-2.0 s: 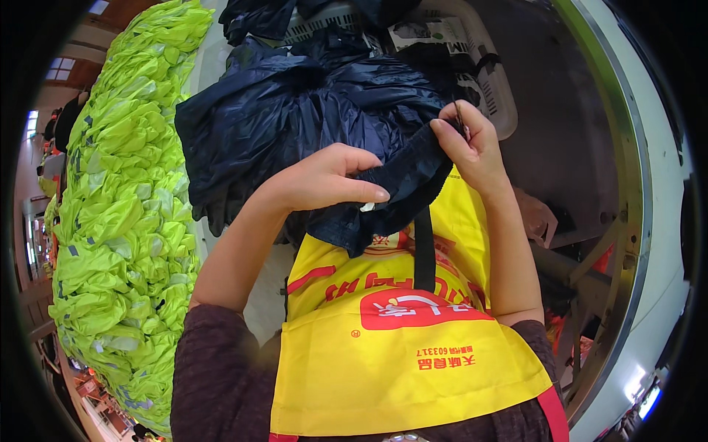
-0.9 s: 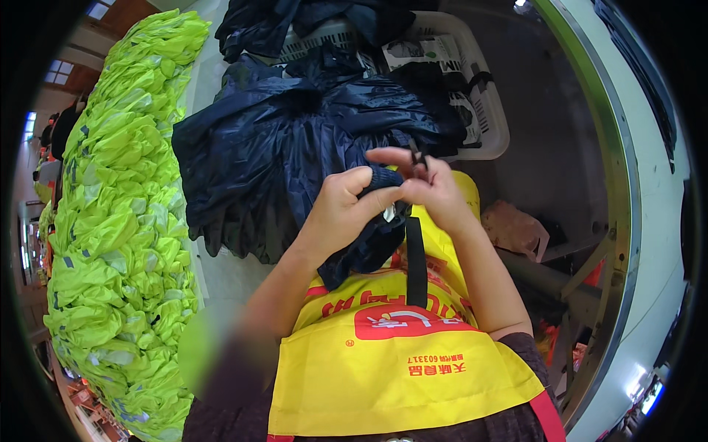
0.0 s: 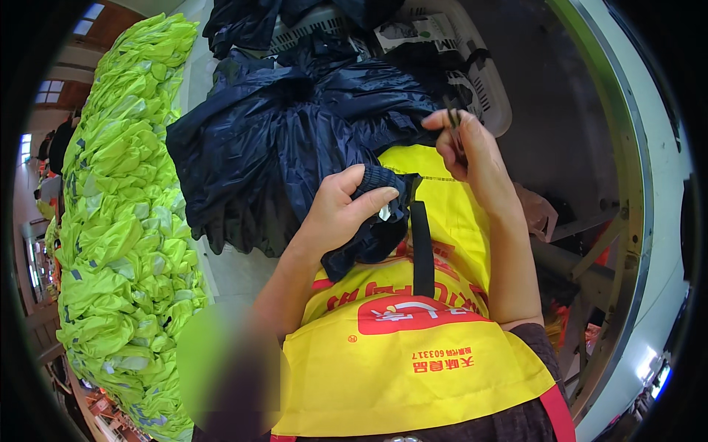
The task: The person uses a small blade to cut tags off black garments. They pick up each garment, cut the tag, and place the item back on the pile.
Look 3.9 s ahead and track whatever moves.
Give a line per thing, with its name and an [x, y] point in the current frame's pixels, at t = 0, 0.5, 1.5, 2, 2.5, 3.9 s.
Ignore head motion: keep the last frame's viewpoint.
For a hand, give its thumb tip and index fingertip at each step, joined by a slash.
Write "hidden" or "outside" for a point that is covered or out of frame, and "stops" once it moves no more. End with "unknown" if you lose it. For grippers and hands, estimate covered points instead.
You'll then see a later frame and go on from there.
small metal thread snips: [456, 130] [417, 186] [406, 187] [401, 180] [431, 145] [408, 184]
left hand: [390, 196]/[387, 193] [386, 204]/[387, 197] [396, 210]/[398, 201] [397, 207]/[400, 193] [389, 204]/[384, 205] [386, 206]/[389, 193]
right hand: [456, 118]/[433, 132] [416, 198]/[418, 189] [412, 195]/[413, 194] [380, 185]/[389, 179] [434, 146]/[418, 154] [394, 186]/[398, 181]

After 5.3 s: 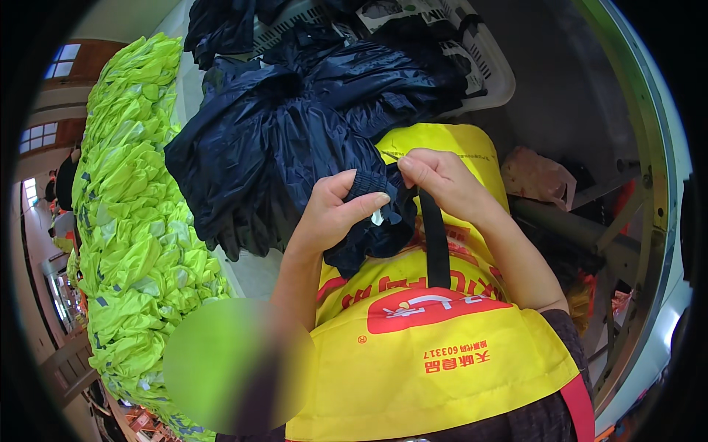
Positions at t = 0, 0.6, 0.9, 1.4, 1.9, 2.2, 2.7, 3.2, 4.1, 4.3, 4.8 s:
small metal thread snips: [398, 158] [389, 176] [400, 151] [426, 178] [389, 254] [364, 221] [394, 188] [411, 223] [443, 223] [437, 230] [445, 233]
dark navy pants with elastic waistband: [337, 158] [337, 160] [334, 166] [319, 184] [311, 176] [302, 181] [303, 171] [309, 177] [347, 186] [352, 186] [332, 199]
left hand: [382, 203]/[385, 192] [385, 205]/[385, 200] [378, 219]/[380, 204] [299, 219]/[295, 206] [314, 190]/[317, 180] [333, 191]/[334, 178] [353, 184]/[354, 161] [260, 163]/[278, 135] [296, 266]/[285, 242] [334, 191]/[316, 159] [270, 207]/[259, 188]
right hand: [401, 167]/[406, 186] [399, 175]/[405, 190] [391, 182]/[384, 166] [408, 183]/[399, 170] [384, 264]/[374, 245] [348, 230]/[317, 200] [350, 207]/[343, 189] [385, 238]/[398, 199] [450, 232]/[440, 215] [446, 234]/[435, 217] [442, 240]/[438, 222]

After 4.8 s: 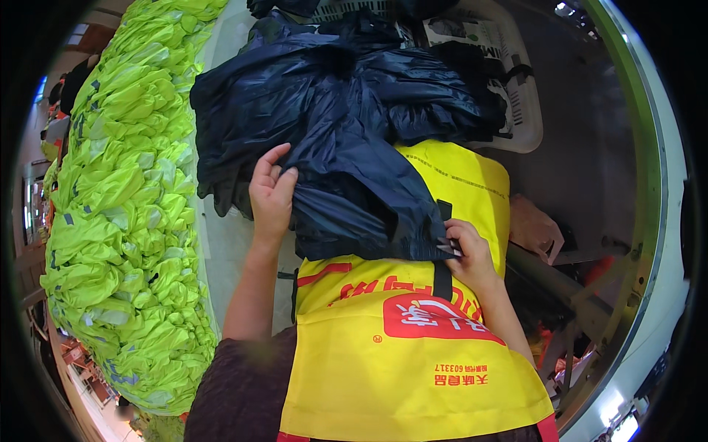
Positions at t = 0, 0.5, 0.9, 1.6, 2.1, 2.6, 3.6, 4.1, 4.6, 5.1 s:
small metal thread snips: [450, 248] [364, 235] [383, 223] [396, 126] [446, 140] [465, 201] [461, 123] [446, 99] [383, 93] [499, 115]
dark navy pants with elastic waistband: [360, 182] [365, 180] [360, 172] [355, 168] [366, 171] [388, 124] [415, 126] [400, 119] [408, 122] [405, 119]
left hand: [294, 170]/[289, 147] [335, 158]/[318, 154] [328, 155]/[333, 145] [331, 154]/[344, 145] [294, 182]/[293, 177] [432, 140]/[446, 127] [368, 158]/[366, 149] [372, 118]/[370, 113] [369, 125]/[372, 114] [417, 166]/[420, 170]
right hand: [444, 254]/[448, 236] [369, 244]/[363, 216] [376, 230]/[366, 213] [370, 136]/[371, 139] [425, 145]/[427, 149] [423, 202]/[457, 187] [442, 117]/[450, 105] [429, 96]/[437, 94] [369, 106]/[377, 106] [480, 104]/[473, 120]

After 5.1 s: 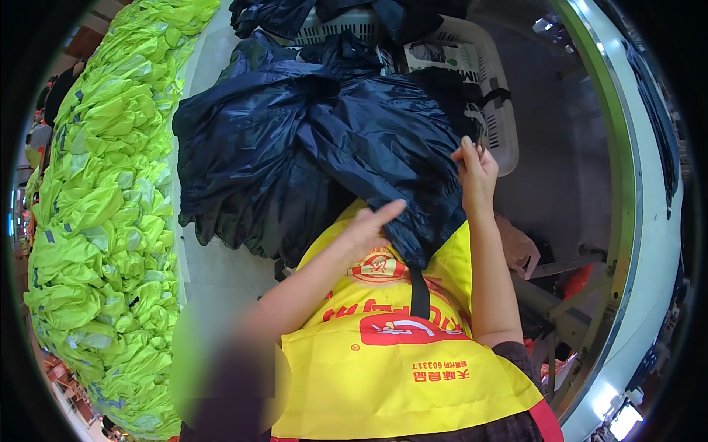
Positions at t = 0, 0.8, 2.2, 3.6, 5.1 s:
small metal thread snips: [479, 149] [490, 139] [421, 135] [367, 117] [456, 156]
dark navy pants with elastic waistband: [387, 155] [246, 117] [250, 143] stops
dark navy pants with white tag: hidden [404, 120] [377, 145] [327, 168] [402, 187]
left hand: [398, 199]/[400, 201] [197, 142]/[201, 140] [363, 177]/[336, 152] [311, 207]/[313, 192] [421, 233]/[422, 236]
right hand: [461, 139]/[453, 155] [478, 138]/[481, 141] [412, 144]/[418, 145] [366, 143]/[382, 110] [437, 167]/[440, 163]

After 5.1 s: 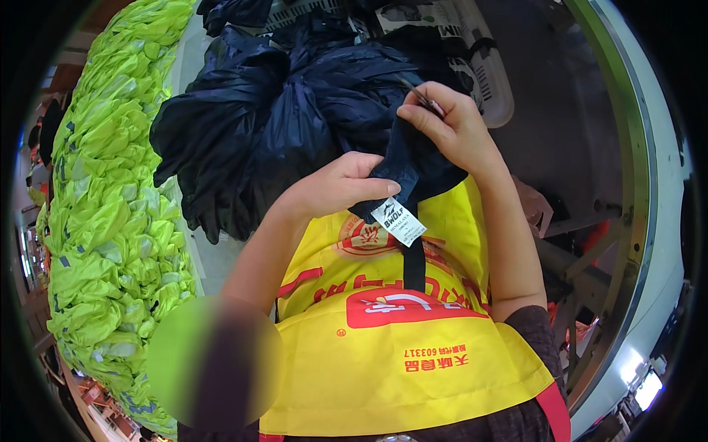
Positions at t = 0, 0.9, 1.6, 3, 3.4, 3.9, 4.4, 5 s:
small metal thread snips: [424, 99] [459, 43] [381, 64] [446, 153] [404, 160] [414, 146] [398, 167] [388, 174]
dark navy pants with white tag: [360, 138] [368, 109] [358, 118] [348, 119] [350, 120] [351, 123] [353, 124] [365, 128]
left hand: [396, 188]/[401, 191] [371, 162]/[373, 149] [374, 140]/[373, 119] [389, 165]/[389, 160] [391, 178]/[395, 165] [393, 183]/[396, 173] [391, 192]/[394, 186] [381, 203]/[385, 193]
right hand: [402, 113]/[408, 110] [417, 52]/[418, 57] [358, 79]/[360, 84] [450, 143]/[432, 146] [412, 167]/[409, 167] [423, 160]/[416, 168] [410, 176]/[411, 185] [401, 183]/[404, 186]

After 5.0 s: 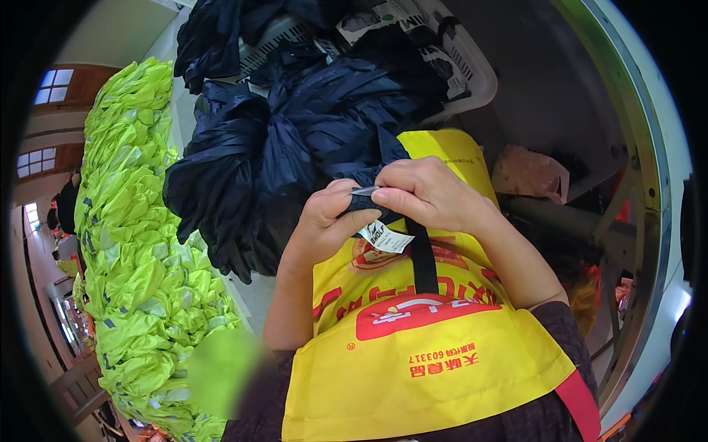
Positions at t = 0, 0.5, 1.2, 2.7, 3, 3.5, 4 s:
small metal thread snips: [367, 191] [373, 189] [380, 192] [371, 177] [415, 243] [376, 247] [334, 205]
dark navy pants with white tag: [337, 152] [335, 154] [332, 159] [314, 181] [284, 194] [291, 174] [282, 182]
left hand: [372, 219]/[373, 209] [378, 213]/[380, 202] [372, 218]/[374, 207] [346, 241]/[340, 226] [246, 222]/[234, 207] [289, 177]/[306, 156] [319, 182]/[334, 175]
right hand: [378, 198]/[389, 197] [355, 197]/[364, 183] [388, 200]/[396, 196] [382, 180]/[379, 166] [412, 226]/[383, 209] [371, 254]/[353, 224] [322, 207]/[308, 194]

